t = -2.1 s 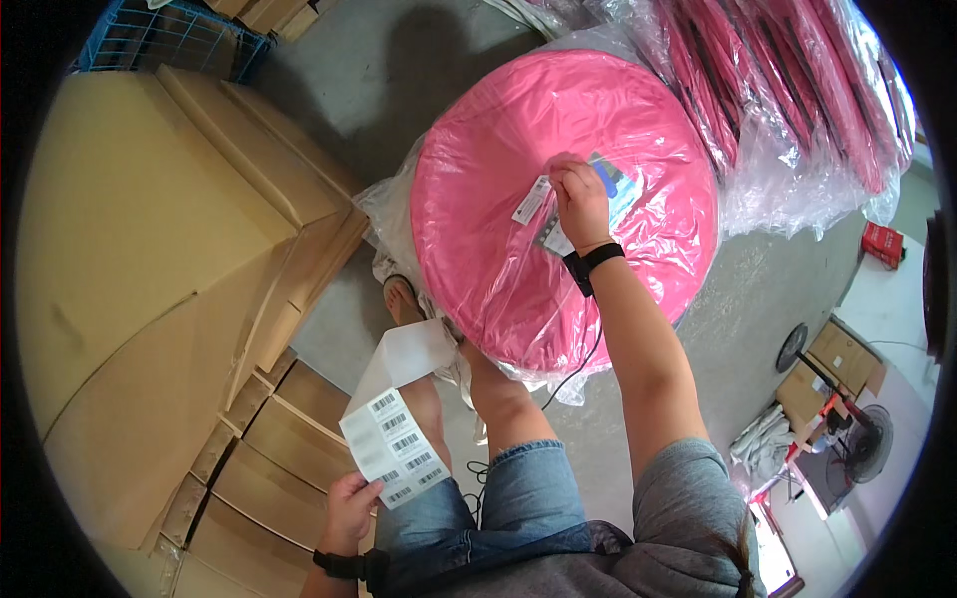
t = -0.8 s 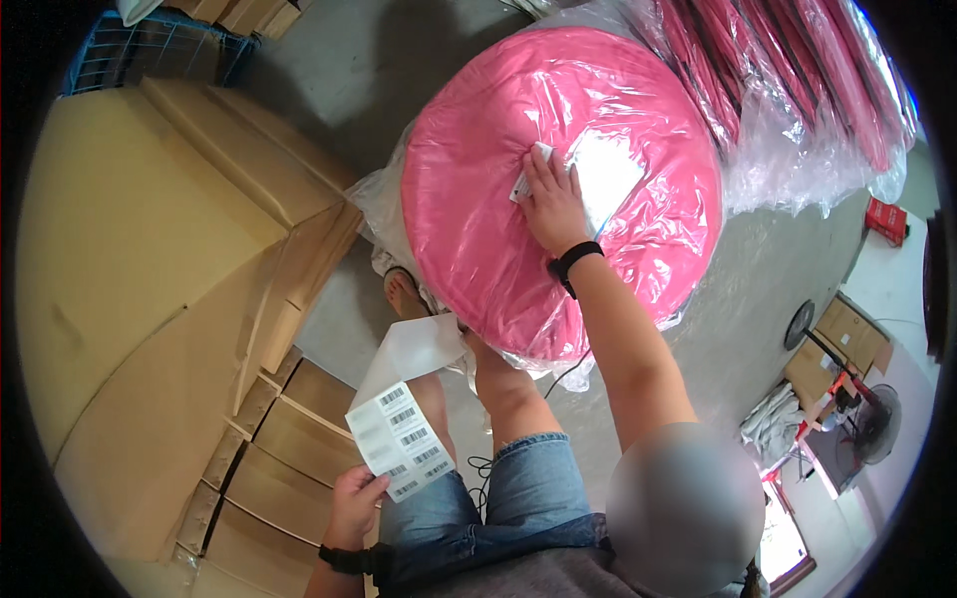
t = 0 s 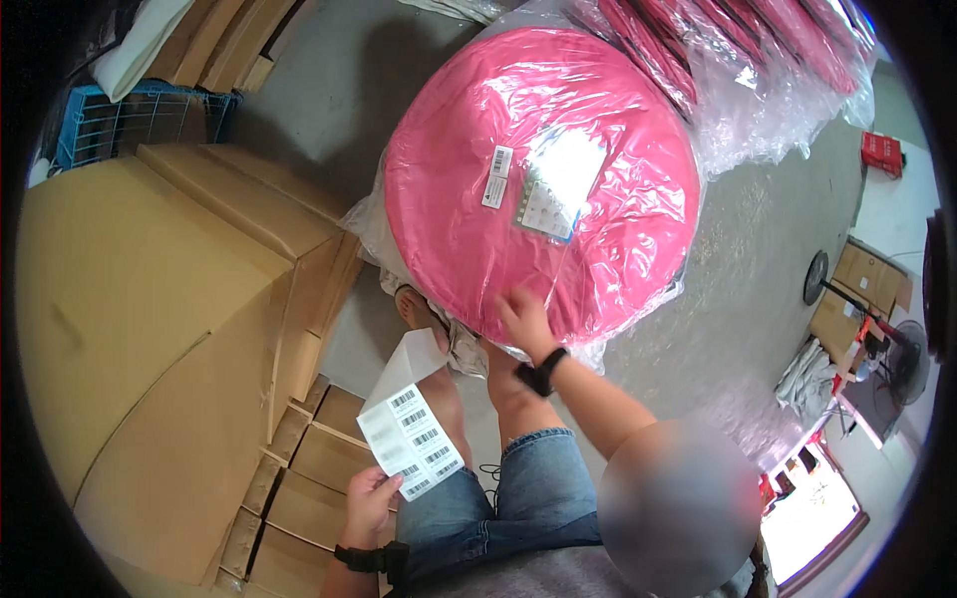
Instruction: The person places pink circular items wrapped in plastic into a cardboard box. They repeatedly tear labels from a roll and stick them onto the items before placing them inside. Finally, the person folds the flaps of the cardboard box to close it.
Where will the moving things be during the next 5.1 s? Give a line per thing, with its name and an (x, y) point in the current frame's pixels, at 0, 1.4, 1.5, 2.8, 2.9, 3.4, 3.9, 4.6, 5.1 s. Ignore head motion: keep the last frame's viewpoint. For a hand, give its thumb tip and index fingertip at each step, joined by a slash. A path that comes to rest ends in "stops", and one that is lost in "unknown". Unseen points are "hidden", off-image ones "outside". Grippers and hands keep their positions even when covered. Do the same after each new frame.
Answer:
strip of barcode labels: (405, 426) (391, 426) (393, 428) (365, 406) (353, 404) (360, 418) (388, 444) (388, 470) (364, 485)
pink round item in plastic: (541, 187) (550, 186) (552, 185) (762, 218) (804, 241) hidden (168, 395) (230, 259) (230, 259)
small barcode sticker: (501, 161) (501, 161) (501, 161) hidden hidden hidden (193, 423) (290, 270) (290, 270)
left hand: (398, 477)/(400, 466) (392, 475)/(393, 466) (392, 475)/(393, 465) (372, 470)/(367, 466) (364, 463)/(359, 457) (372, 461)/(372, 459) (431, 480)/(433, 478) (410, 493)/(411, 493) (371, 516)/(361, 495)
right hand: (497, 301)/(503, 301) (517, 279)/(501, 275) (520, 280)/(505, 276) (856, 251)/(849, 238) (894, 314)/(890, 289) unknown

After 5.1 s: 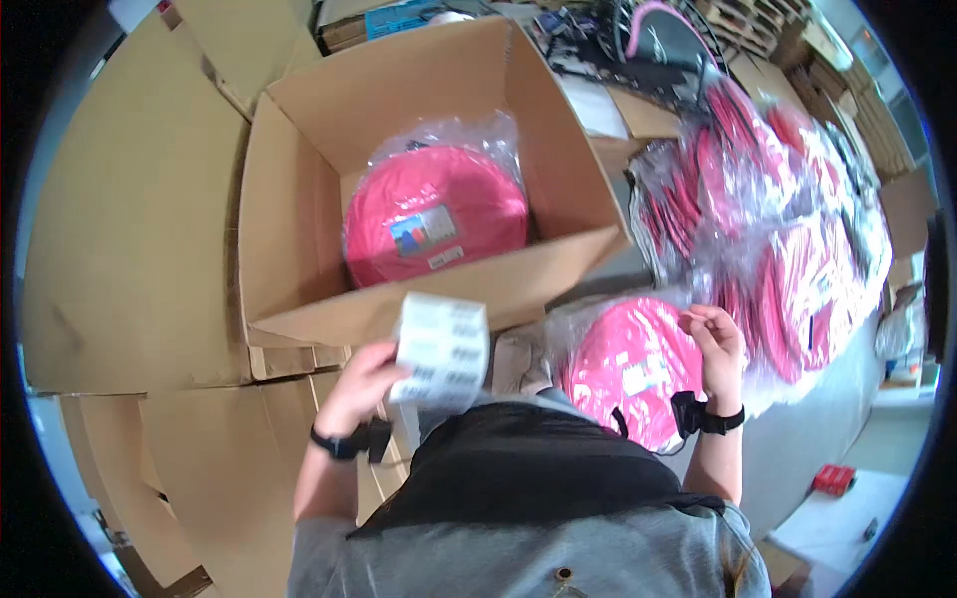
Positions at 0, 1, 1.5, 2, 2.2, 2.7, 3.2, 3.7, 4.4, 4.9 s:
strip of barcode labels: (441, 351) (707, 346) (664, 304) (634, 333) (612, 369) (535, 389) (505, 394) (514, 396) stops
small barcode sticker: hidden hidden hidden (616, 371) (614, 388) (637, 371) (628, 355) (624, 355) stops
left hand: (411, 374)/(422, 358) (678, 356)/(679, 352) (641, 349)/(638, 347) (623, 378)/(618, 376) (594, 388)/(589, 389) (512, 419)/(511, 420) (484, 418)/(486, 417) (495, 415)/(498, 414) (499, 414)/(503, 410) (502, 410)/(506, 409)
right hand: (693, 321)/(690, 307) (722, 359)/(732, 333) (663, 349)/(668, 339) (644, 373)/(644, 371) (639, 385)/(636, 385) (648, 368)/(645, 368) (634, 358)/(635, 355) (629, 361)/(630, 356) (618, 367)/(630, 353) (611, 363)/(631, 355)

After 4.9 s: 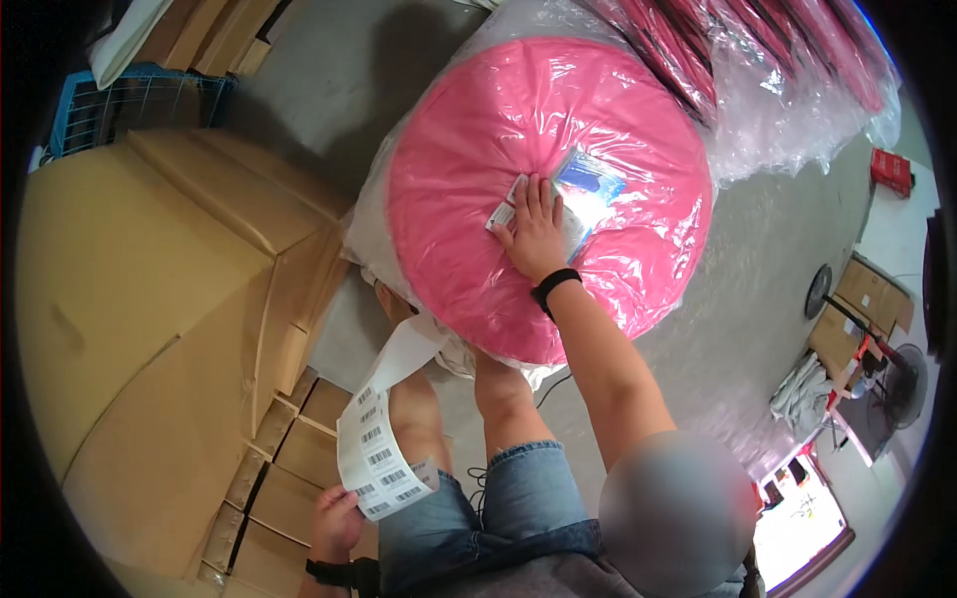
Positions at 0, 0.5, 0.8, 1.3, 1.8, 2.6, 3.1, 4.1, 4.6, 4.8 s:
strip of barcode labels: (377, 437) (369, 433) (363, 428) (354, 419) (358, 430) (324, 456) (296, 479) (338, 510) (339, 524) (322, 532)
pink round item in plastic: (549, 202) (553, 198) (560, 197) (576, 189) (653, 198) (815, 378) hidden (182, 335) (163, 346) (163, 346)
small barcode sticker: (517, 188) (517, 188) (517, 188) (546, 163) (639, 165) hidden hidden (194, 382) (196, 416) (196, 416)
left hand: (353, 494)/(360, 481) (339, 489)/(344, 476) (333, 485)/(338, 470) (338, 485)/(344, 473) (343, 470)/(345, 464) (326, 495)/(321, 489) (306, 513)/(305, 506) (392, 551)/(397, 549) (362, 547)/(364, 543) (353, 554)/(353, 550)
right hand: (498, 224)/(523, 182) (525, 332)/(511, 325) (539, 313)/(527, 306) (559, 306)/(538, 301) (699, 294)/(689, 279) (865, 414)/(859, 394) unknown

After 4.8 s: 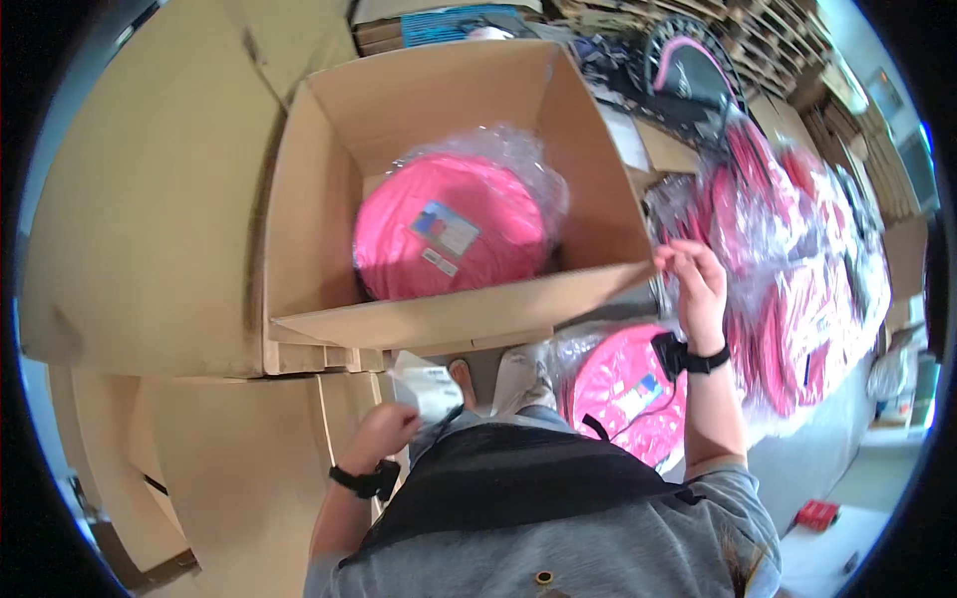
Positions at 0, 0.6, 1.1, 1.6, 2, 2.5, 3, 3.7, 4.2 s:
strip of barcode labels: (425, 389) (682, 408) (679, 403) (664, 393) (614, 403) (523, 429) (503, 427) stops
small barcode sticker: hidden hidden hidden hidden (604, 411) (623, 393) (611, 386) (605, 388) (603, 387)
left hand: (420, 423)/(411, 424) (670, 391)/(673, 388) (662, 401)/(661, 396) (651, 410)/(651, 406) (598, 420)/(594, 417) (502, 441)/(503, 438) (487, 438)/(488, 435) stops
right hand: (680, 257)/(673, 243) (692, 415)/(693, 396) (703, 412)/(722, 399) (665, 409)/(670, 404) (648, 408)/(645, 406) (637, 392)/(640, 390) (623, 386)/(625, 383) (619, 391)/(619, 386) (605, 392)/(624, 378)

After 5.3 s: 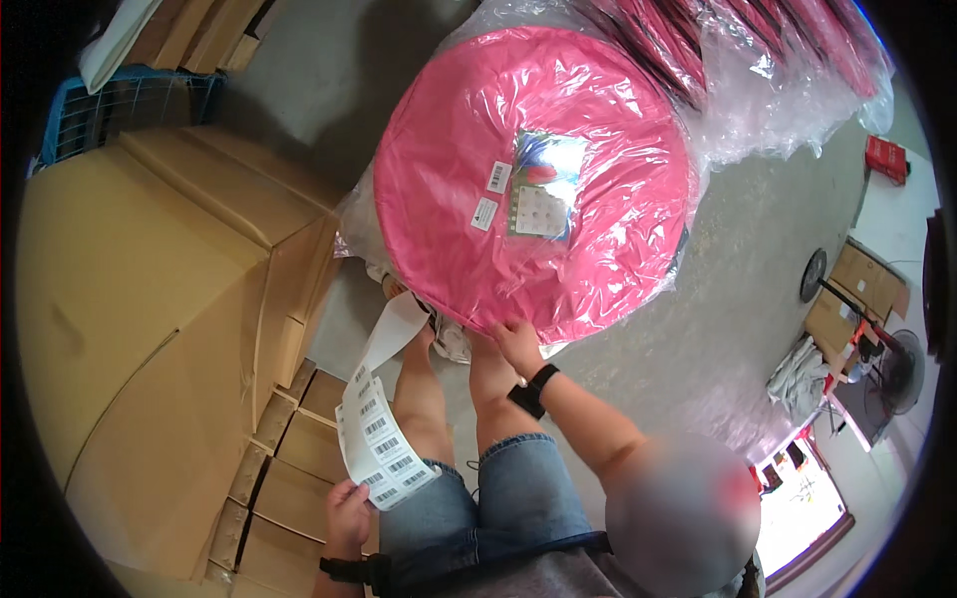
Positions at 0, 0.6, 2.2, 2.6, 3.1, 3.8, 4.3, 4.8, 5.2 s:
strip of barcode labels: (378, 426) (377, 426) (340, 439) (330, 454) (349, 474) (353, 509) outside (686, 578) (702, 587)
pink round item in plastic: (532, 184) (542, 184) (873, 355) hidden (132, 330) (166, 296) stops
left hand: (363, 485)/(368, 477) (355, 480)/(357, 472) (341, 485)/(336, 477) (340, 496)/(337, 489) (391, 513)/(392, 506) (375, 535)/(374, 530) outside outside/(655, 593) (695, 564)/(695, 542)
right hand: (493, 328)/(495, 327) (525, 304)/(507, 296) unknown

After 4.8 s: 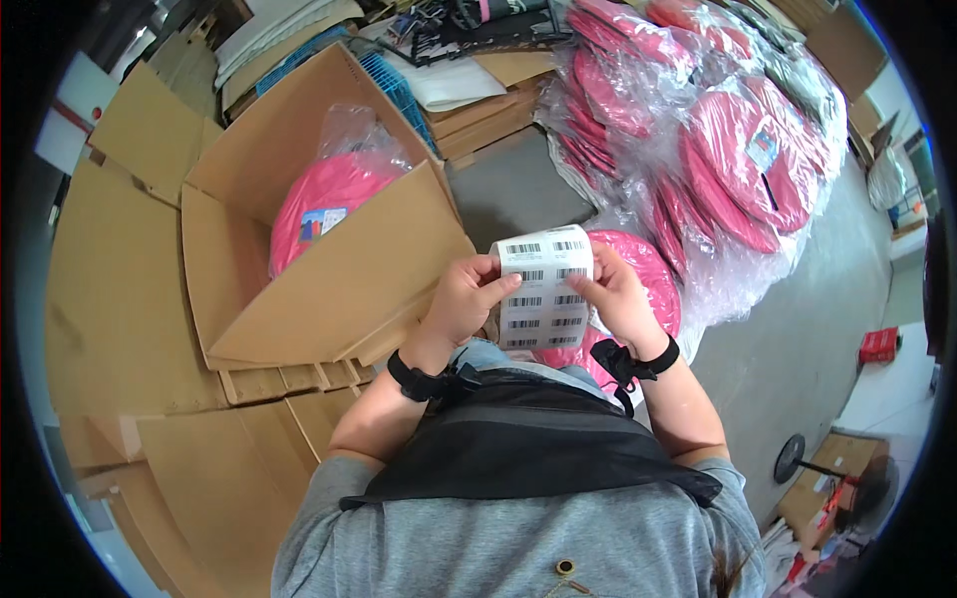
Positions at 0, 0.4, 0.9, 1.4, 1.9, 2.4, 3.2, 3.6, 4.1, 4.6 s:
strip of barcode labels: (543, 287) (547, 276) (543, 306) (468, 343) (459, 349) (465, 368) (471, 373) (471, 370) (466, 364) (478, 362)
pink round item in plastic: (621, 299) (621, 299) (621, 299) (621, 299) (621, 299) (621, 299) (621, 299) (621, 299) (604, 314) (637, 312)
small barcode sticker: hidden hidden (570, 286) (602, 305) (594, 295) (591, 298) (586, 300) (589, 300) (589, 300) (627, 291)
left hand: (518, 278)/(526, 267) (548, 288)/(549, 284) (531, 312)/(531, 312) (453, 387)/(457, 386) (447, 395)/(452, 393) (449, 394)/(453, 392) (453, 391)/(458, 389) (451, 388)/(454, 386) (446, 383)/(449, 380) (453, 377)/(456, 375)
right hand: (577, 273)/(576, 247) (556, 282)/(558, 272) (587, 269)/(583, 270) (608, 298)/(609, 297) (595, 294)/(597, 290) (593, 300)/(592, 295) (579, 304)/(592, 286) (572, 316)/(590, 300) (566, 382)/(560, 379) (641, 376)/(632, 370)

